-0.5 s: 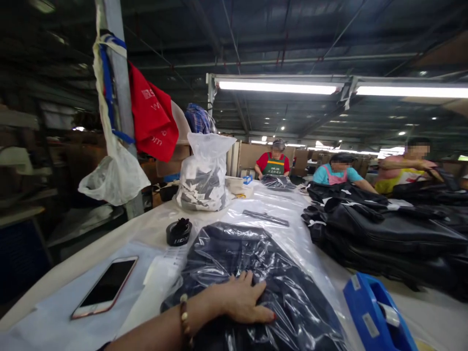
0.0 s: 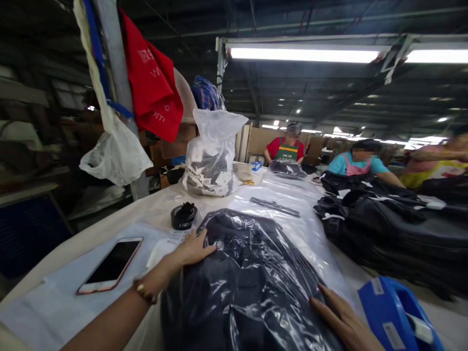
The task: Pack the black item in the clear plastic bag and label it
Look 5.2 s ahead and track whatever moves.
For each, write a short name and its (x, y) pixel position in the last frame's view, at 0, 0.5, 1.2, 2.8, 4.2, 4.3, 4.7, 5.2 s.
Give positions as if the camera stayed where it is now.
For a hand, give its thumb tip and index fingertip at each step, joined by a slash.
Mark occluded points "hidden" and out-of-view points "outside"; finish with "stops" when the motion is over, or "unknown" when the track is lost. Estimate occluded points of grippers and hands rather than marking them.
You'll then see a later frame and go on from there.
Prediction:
black item in clear plastic bag: (245, 288) (254, 286) (246, 273) (232, 268) stops
white sheet of barcode labels: (161, 255) (161, 255) (161, 255) (166, 270) (167, 261) (157, 271) stops
small barcode sticker: hidden hidden hidden hidden (170, 237) (164, 251) (190, 274) (203, 239)
left hand: (220, 244)/(209, 229) (254, 250)/(246, 224) (272, 282)/(256, 250) (173, 255)/(174, 250) (151, 247)/(150, 245) (146, 242)/(151, 252) (181, 267)/(182, 275) (199, 233)/(199, 245)
right hand: (315, 311)/(306, 294) (303, 271)/(300, 246) (255, 238)/(257, 227) (221, 240)/(221, 232) (170, 240)/(176, 228) (168, 251)/(169, 237) (200, 272)/(197, 262) (242, 274)/(234, 258)

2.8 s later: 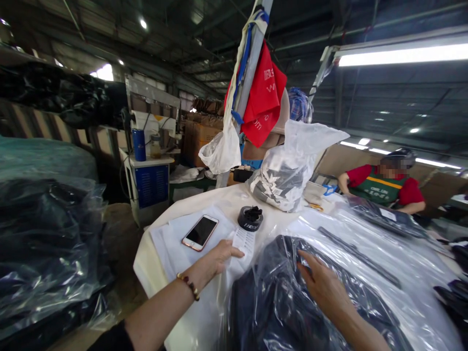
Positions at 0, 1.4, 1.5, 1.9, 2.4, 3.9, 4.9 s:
white sheet of barcode labels: (234, 259) (242, 254) (232, 258) stops
small barcode sticker: hidden (263, 238) (265, 251) (297, 294) (303, 260) (339, 300) (340, 305)
left hand: (248, 252)/(248, 247) (247, 240)/(241, 235) (252, 236)/(249, 245) (301, 284)/(287, 288) (301, 253)/(296, 263) (343, 299)/(337, 296) (338, 303)/(333, 293)
right hand: (300, 264)/(295, 254) (265, 242)/(268, 232) (268, 254)/(272, 242) (299, 294)/(304, 284) (336, 324)/(325, 298) (297, 332)/(287, 298) (299, 330)/(289, 296)

